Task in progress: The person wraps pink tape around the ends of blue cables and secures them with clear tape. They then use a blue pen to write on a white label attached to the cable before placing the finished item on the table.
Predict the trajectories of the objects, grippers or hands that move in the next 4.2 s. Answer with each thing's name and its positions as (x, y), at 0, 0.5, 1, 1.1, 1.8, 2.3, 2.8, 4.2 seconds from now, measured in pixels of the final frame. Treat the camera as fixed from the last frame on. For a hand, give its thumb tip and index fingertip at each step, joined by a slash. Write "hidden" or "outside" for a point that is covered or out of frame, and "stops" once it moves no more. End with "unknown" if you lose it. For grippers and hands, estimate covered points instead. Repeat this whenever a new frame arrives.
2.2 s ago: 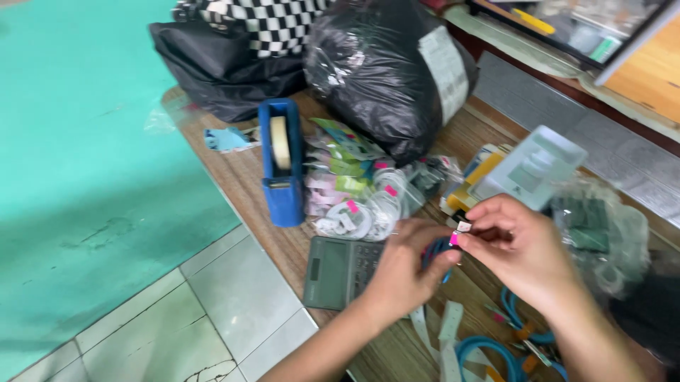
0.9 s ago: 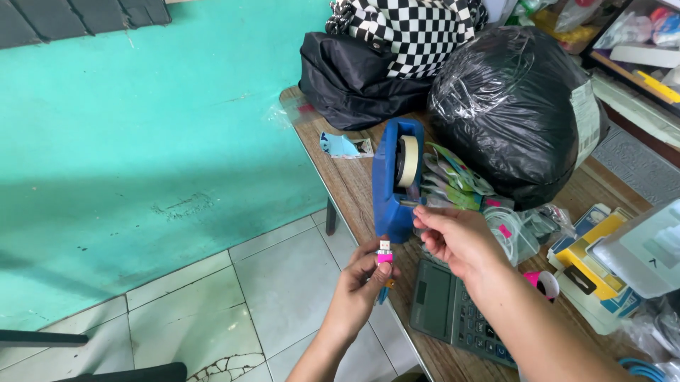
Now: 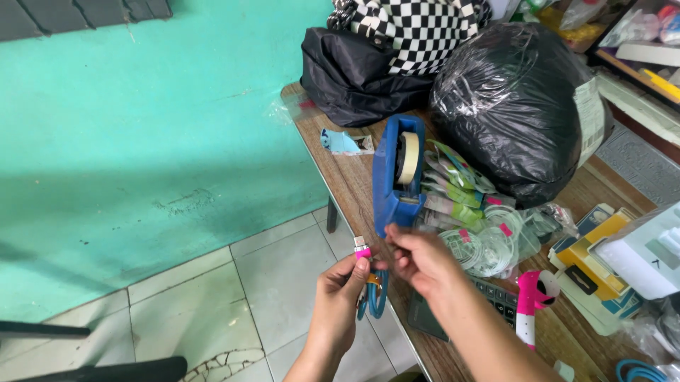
coiled blue USB cable: (373, 292) (421, 305) (443, 314) (444, 314) (452, 303) (444, 305) stops
left hand: (364, 263)/(374, 252) (431, 293)/(433, 270) (454, 299)/(458, 272) (454, 297)/(458, 271) (462, 288)/(462, 271) (450, 272)/(458, 280) (448, 273)/(456, 278) (463, 283)/(462, 278)
right hand: (392, 231)/(389, 234) (447, 283)/(441, 276) (469, 282)/(458, 273) (470, 281)/(460, 267) (477, 281)/(462, 242) (470, 290)/(458, 247) (474, 293)/(459, 249) (494, 290)/(482, 260)

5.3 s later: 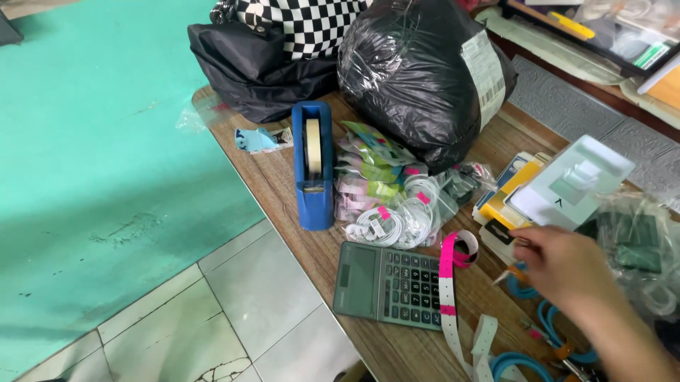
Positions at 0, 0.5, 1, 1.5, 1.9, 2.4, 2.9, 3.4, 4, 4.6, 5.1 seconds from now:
coiled blue USB cable: (521, 280) (498, 274) (527, 274) (527, 274) (527, 274) hidden hidden hidden hidden hidden hidden
coiled blue USB cable: (521, 369) (521, 369) (521, 369) (536, 368) (502, 303) (438, 226) (369, 215) (332, 236) (347, 266) (428, 321) (472, 367)
coiled blue USB cable: (561, 329) (561, 329) (561, 329) (561, 329) (553, 324) (522, 270) stops
right hand: (524, 254)/(515, 238) (489, 260)/(489, 233) outside outside (551, 353)/(560, 319) (518, 277)/(524, 243) (397, 221)/(386, 192) (350, 215)/(345, 211) (364, 264)/(357, 227) (500, 334)/(493, 283) (582, 381)/(572, 359)

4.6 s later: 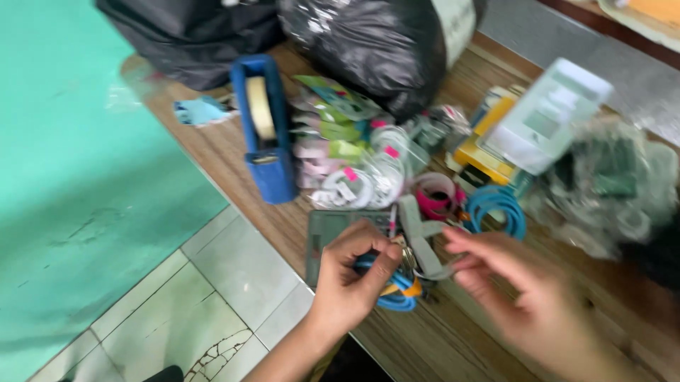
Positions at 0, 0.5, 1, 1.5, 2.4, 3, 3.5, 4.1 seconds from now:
coiled blue USB cable: (387, 283) (440, 318) (394, 316) (395, 293) (389, 263) stops
roll of pink labels with white backing strip: (430, 205) (430, 205) (412, 206) (412, 202) (396, 205) (393, 192) (390, 190) (382, 194)
small pink label: hidden hidden hidden hidden (390, 192) (399, 206) (393, 213) hidden
left hand: (397, 251)/(391, 260) (452, 300)/(451, 299) (398, 292)/(404, 270) (421, 270)/(407, 214) (393, 241)/(383, 179) (389, 207)/(388, 209) (387, 209)/(388, 220) (380, 209)/(381, 220)
right hand: (460, 282)/(449, 233) (539, 306)/(530, 287) (440, 257)/(448, 258) (431, 239)/(427, 231) (400, 200)/(406, 179) (414, 213)/(395, 193) (427, 219)/(396, 209) (421, 221)/(396, 217)

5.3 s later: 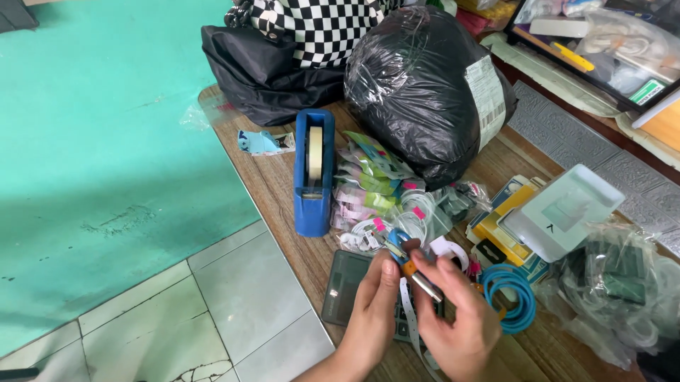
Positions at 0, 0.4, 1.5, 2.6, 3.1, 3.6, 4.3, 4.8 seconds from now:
coiled blue USB cable: (404, 255) (424, 281) (396, 265) (371, 264) (371, 268) (369, 269) (388, 292) (330, 294)
small pink label: hidden (421, 214) hidden (410, 263) (398, 267) (395, 267) (401, 284) (336, 269)
left hand: (390, 263)/(417, 246) (392, 259)/(428, 273) (389, 272)/(396, 256) (396, 276)/(401, 260) (401, 284)/(400, 262) (397, 285)/(398, 261) (388, 276)/(403, 284) (327, 272)/(339, 270)
right hand: (413, 282)/(449, 258) (429, 282)/(468, 206) (403, 272)/(445, 208) (422, 276)/(420, 264) (408, 279)/(412, 250) (405, 278)/(416, 243) (406, 282)/(408, 248) (340, 271)/(336, 254)

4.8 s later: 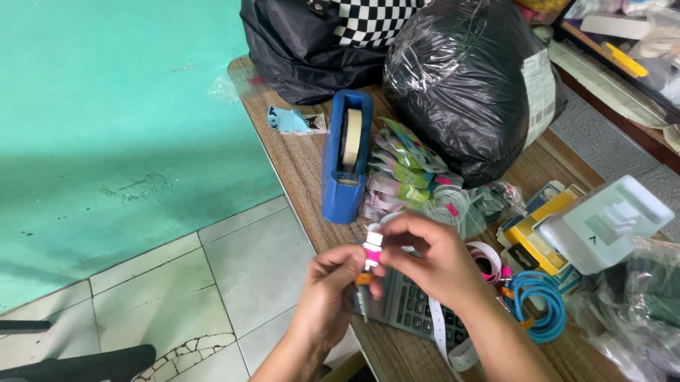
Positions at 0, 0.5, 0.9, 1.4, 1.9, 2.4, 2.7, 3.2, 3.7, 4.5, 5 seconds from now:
coiled blue USB cable: (363, 280) (303, 263) (301, 265) (303, 265) (345, 268) (371, 267) (376, 266) (369, 265) (394, 311) (406, 324) (413, 302)
small pink label: (372, 256) (308, 242) (307, 243) (310, 245) (367, 245) (404, 260) (409, 261) (403, 269) (408, 286) (421, 294) (424, 289)
left hand: (360, 258)/(373, 257) (296, 245)/(311, 243) (296, 246)/(313, 246) (299, 247)/(316, 240) (356, 257)/(370, 239) (397, 277)/(408, 250) (408, 283)/(410, 253) (397, 264)/(408, 260) (396, 278)/(404, 273) (407, 288)/(405, 283) (422, 294)/(408, 295)
right hand: (378, 258)/(375, 240) (352, 176)/(355, 175) (356, 198)/(359, 203) (333, 217)/(330, 225) (391, 258)/(385, 253) (419, 267)/(407, 242) (423, 270)/(417, 230) (418, 273)/(412, 224) (419, 287)/(417, 253) (426, 283)/(430, 282) (434, 295)/(443, 301)

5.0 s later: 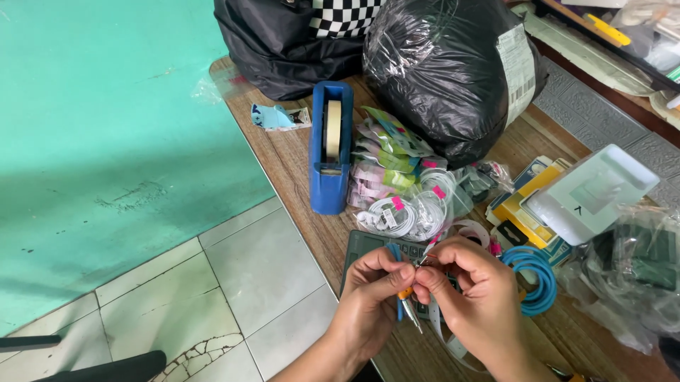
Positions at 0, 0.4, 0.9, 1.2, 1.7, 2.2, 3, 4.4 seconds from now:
coiled blue USB cable: (399, 281) (398, 275) (405, 282) (415, 282) (432, 287) (483, 240) (536, 271) (544, 265)
roll of pink labels with white backing strip: (467, 237) (467, 237) (467, 237) (467, 237) (467, 237) (467, 237) (467, 237) (468, 258)
small pink label: (411, 268) (414, 264) (417, 260) (438, 260) (476, 261) (519, 263) (513, 265) (543, 302)
left hand: (408, 273)/(395, 275) (415, 275)/(402, 277) (402, 254)/(407, 258) (416, 266)/(415, 267) (441, 274)/(445, 278) (508, 279)/(523, 246) (484, 227)/(498, 187) (475, 359)/(485, 324)
right hand: (420, 273)/(428, 278) (425, 274)/(425, 267) (451, 248)/(428, 259) (433, 269)/(437, 265) (451, 279)/(460, 266) (583, 264)/(561, 235) (545, 296)/(552, 294) outside

